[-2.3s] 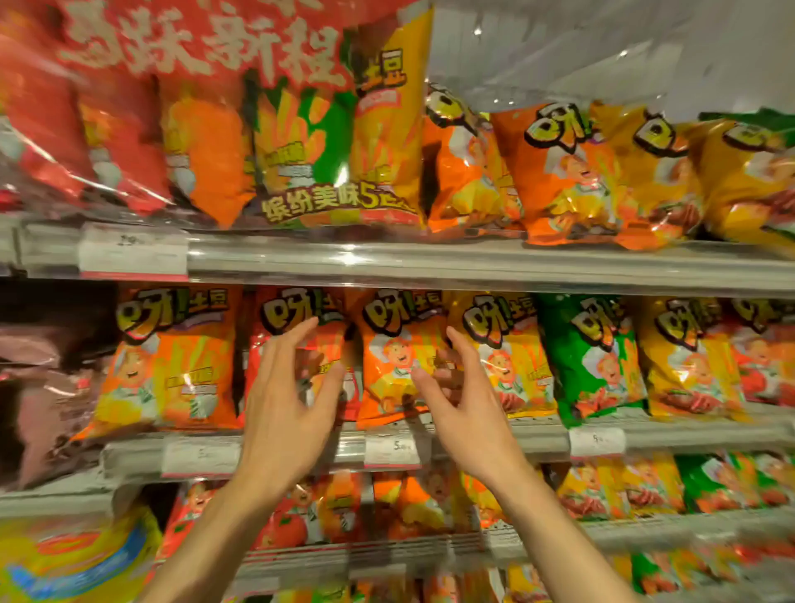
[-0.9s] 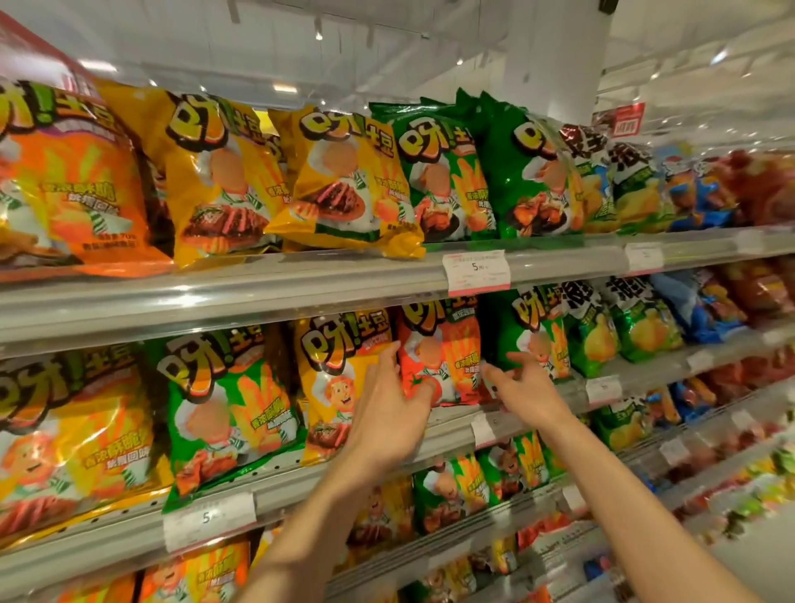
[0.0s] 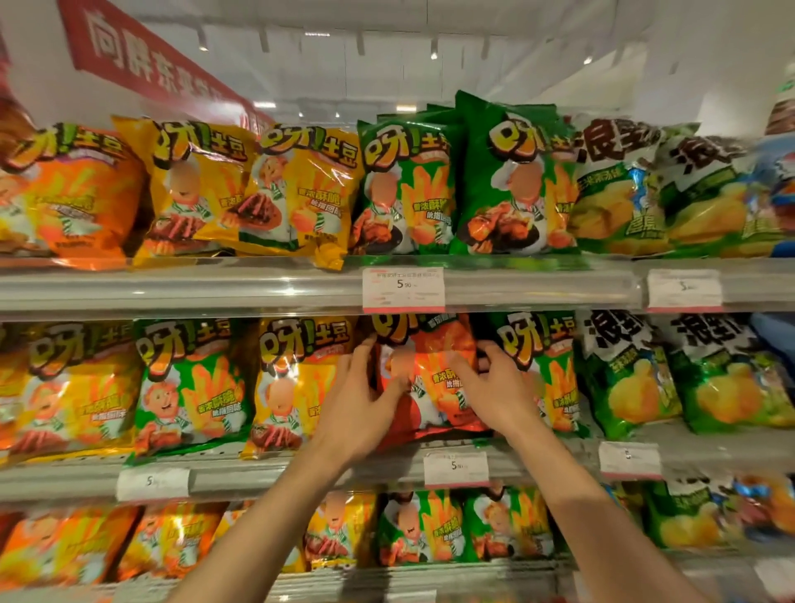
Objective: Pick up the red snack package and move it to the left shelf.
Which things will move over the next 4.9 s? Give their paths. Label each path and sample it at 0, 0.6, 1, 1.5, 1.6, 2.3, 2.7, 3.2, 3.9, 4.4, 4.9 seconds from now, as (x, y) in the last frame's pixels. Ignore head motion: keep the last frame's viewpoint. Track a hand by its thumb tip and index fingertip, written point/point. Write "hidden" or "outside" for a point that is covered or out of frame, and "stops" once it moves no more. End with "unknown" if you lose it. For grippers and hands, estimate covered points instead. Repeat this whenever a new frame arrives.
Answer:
red tomato snack bag: (426, 379) (445, 382) (403, 430) (86, 516) outside outside outside outside outside outside outside
left hand: (411, 368)/(375, 331) (415, 377)/(381, 334) (373, 436)/(340, 367) outside outside outside outside outside outside outside outside
right hand: (447, 347)/(475, 340) (477, 348)/(476, 366) (449, 412)/(446, 428) (121, 512)/(126, 517) (17, 526)/(25, 532) outside outside outside outside outside outside

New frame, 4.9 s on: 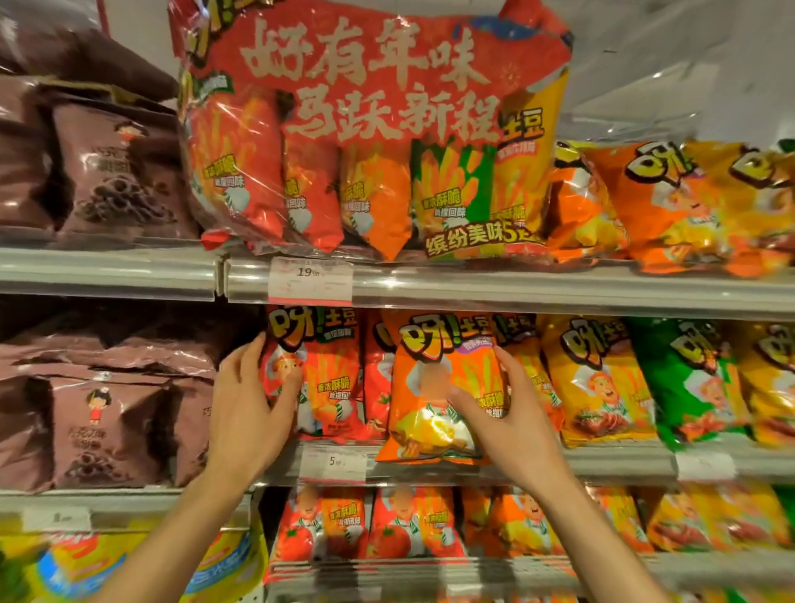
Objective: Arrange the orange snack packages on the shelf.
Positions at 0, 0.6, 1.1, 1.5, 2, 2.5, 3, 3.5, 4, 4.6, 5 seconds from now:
red tomato snack bag: (317, 373) (287, 370) stops
orange snack bag: (445, 387) (555, 410) (677, 406) (618, 401) (574, 402) (572, 406) (592, 396) (582, 396) (623, 380) stops
yellow snack bag: (599, 379) (599, 379) (599, 379) (599, 379) (596, 375) (604, 373) (698, 405) (721, 415) outside outside outside
left hand: (294, 372)/(260, 338) (564, 399)/(494, 353) (702, 402)/(605, 359) (632, 394)/(554, 352) (582, 402)/(510, 354) (593, 407)/(507, 358) (603, 392)/(551, 350) (592, 393)/(546, 349) (640, 365)/(578, 334) (629, 379)/(581, 338) (732, 387)/(696, 343)
right hand: (451, 388)/(494, 340) (586, 415)/(591, 357) (716, 420)/(705, 361) (648, 378)/(655, 356) (618, 380)/(635, 355) (629, 364)/(643, 337) (745, 405)/(724, 351) (773, 419)/(749, 356) outside outside outside

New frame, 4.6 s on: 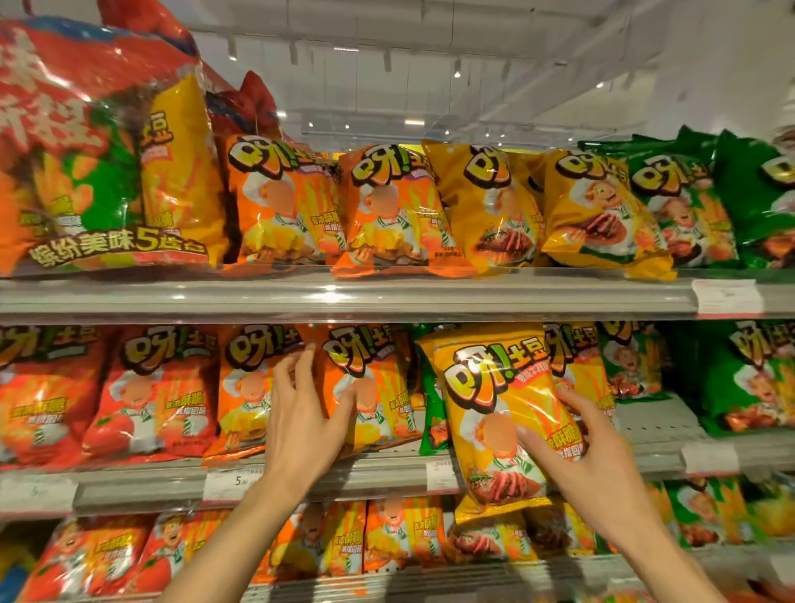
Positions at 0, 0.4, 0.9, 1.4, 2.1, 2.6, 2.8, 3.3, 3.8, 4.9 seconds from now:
yellow snack bag: (503, 416) (551, 407) (596, 397) (588, 393) (449, 376) stops
green snack bag: (431, 398) (431, 398) (454, 383) (440, 388) (348, 422) (488, 425) (585, 423) (662, 380) (633, 378) (626, 373)
left hand: (351, 386)/(311, 346) (441, 391)/(416, 347) (487, 381)/(442, 342) (465, 367)/(420, 327) (359, 423)/(313, 359) (518, 427)/(483, 363) (638, 422)/(600, 360) (725, 376)/(685, 329) (675, 376)/(638, 337) (604, 412)/(581, 371)
right hand: (521, 435)/(549, 386) (574, 420)/(595, 377) (643, 395)/(651, 363) (627, 390)/(642, 361) (455, 380)/(483, 354) (569, 385)/(552, 360) (698, 407)/(654, 357) (743, 365)/(741, 334) (726, 401)/(709, 363) (710, 393)/(720, 351)

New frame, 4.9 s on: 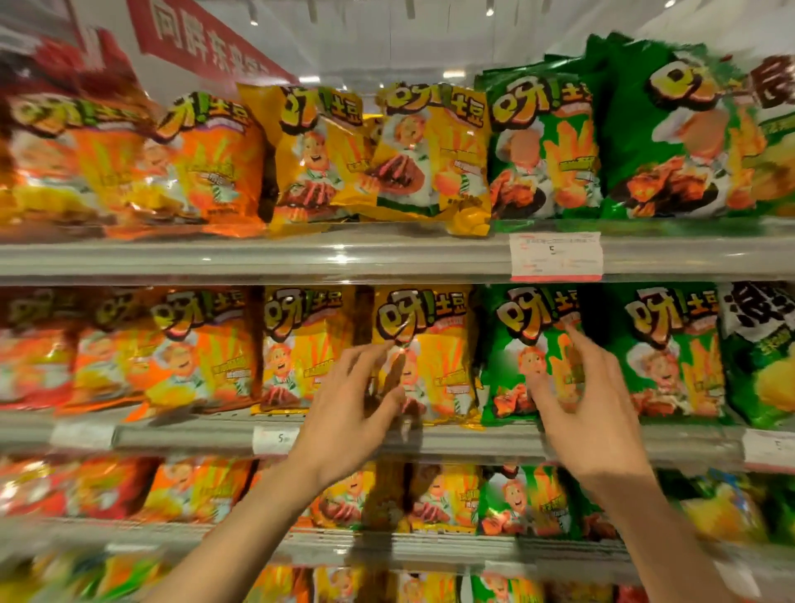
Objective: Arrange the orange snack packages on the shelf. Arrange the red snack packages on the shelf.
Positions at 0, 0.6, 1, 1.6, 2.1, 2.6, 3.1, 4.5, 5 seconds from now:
red tomato snack bag: (35, 348) (35, 348) (35, 348) (35, 348) (35, 348) (35, 348) (35, 348) (14, 351) (36, 353)
left hand: (403, 387)/(395, 342) outside outside outside outside outside outside outside (5, 348)/(19, 317)
right hand: (534, 371)/(568, 322) (143, 510)/(169, 471) outside/(29, 422) outside outside outside outside (24, 337)/(49, 341) (4, 358)/(57, 323)

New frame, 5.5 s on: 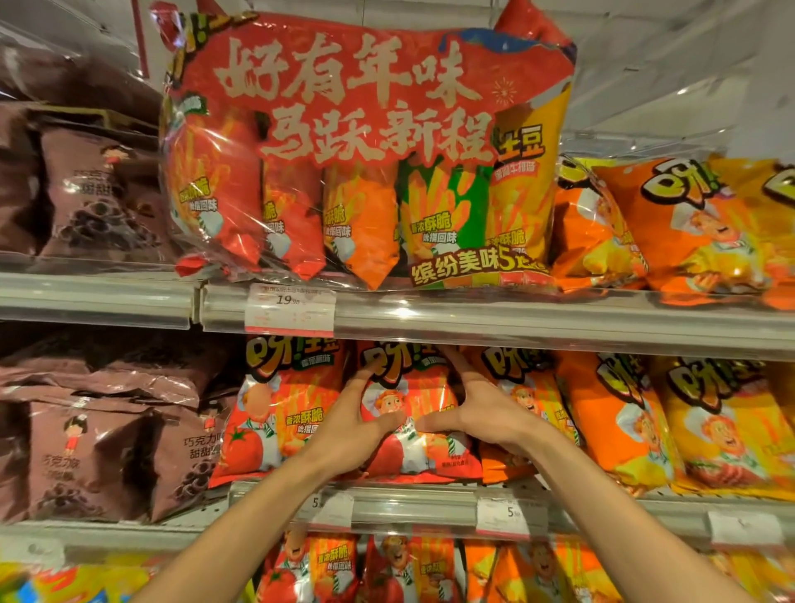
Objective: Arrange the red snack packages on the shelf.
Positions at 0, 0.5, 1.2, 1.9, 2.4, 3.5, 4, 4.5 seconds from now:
red tomato snack bag: (414, 413) (412, 409) (391, 407) (397, 408) (404, 404) stops
orange snack bag: (524, 408) (524, 408) (524, 408) (524, 408) (524, 408) (524, 415) (490, 426) (495, 440)
left hand: (407, 407)/(378, 358) (382, 403)/(370, 351) (312, 395)/(308, 364) (316, 396)/(310, 356) (380, 398)/(372, 372) (540, 400)/(506, 352) (498, 419)/(469, 364) (505, 452)/(466, 353)
right hand: (414, 423)/(439, 340) (416, 421)/(437, 375) (366, 398)/(421, 362) (353, 397)/(389, 384) (458, 392)/(471, 369) (597, 408)/(587, 372) (513, 438)/(524, 350) (525, 462)/(537, 353)

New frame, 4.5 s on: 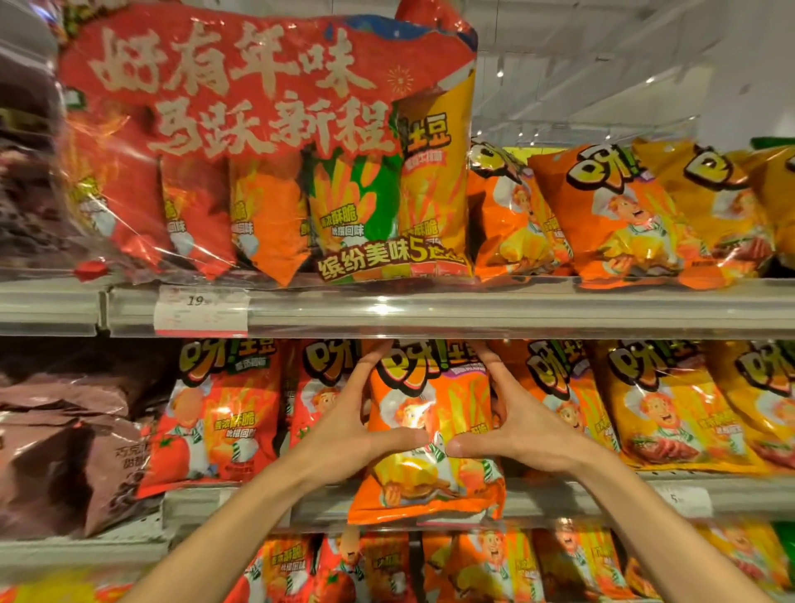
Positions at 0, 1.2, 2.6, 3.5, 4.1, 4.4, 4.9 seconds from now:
orange snack bag: (559, 400) (559, 400) (559, 400) (554, 415) (568, 415) (577, 414) (580, 413)
red tomato snack bag: (320, 392) (341, 406) (335, 408) (358, 410) stops
orange snack bag: (429, 431) (436, 416) (439, 412) (468, 400) stops
left hand: (429, 443)/(396, 346) (368, 414)/(357, 383) (370, 399)/(364, 364) (554, 389)/(533, 367) (581, 389)/(539, 357) (585, 383)/(550, 354) (601, 380)/(561, 371)
right hand: (447, 451)/(471, 343) (402, 416)/(437, 365) (413, 392)/(435, 367) (583, 401)/(597, 350) (595, 395)/(607, 353) (606, 395)/(615, 355) (608, 398)/(614, 343)

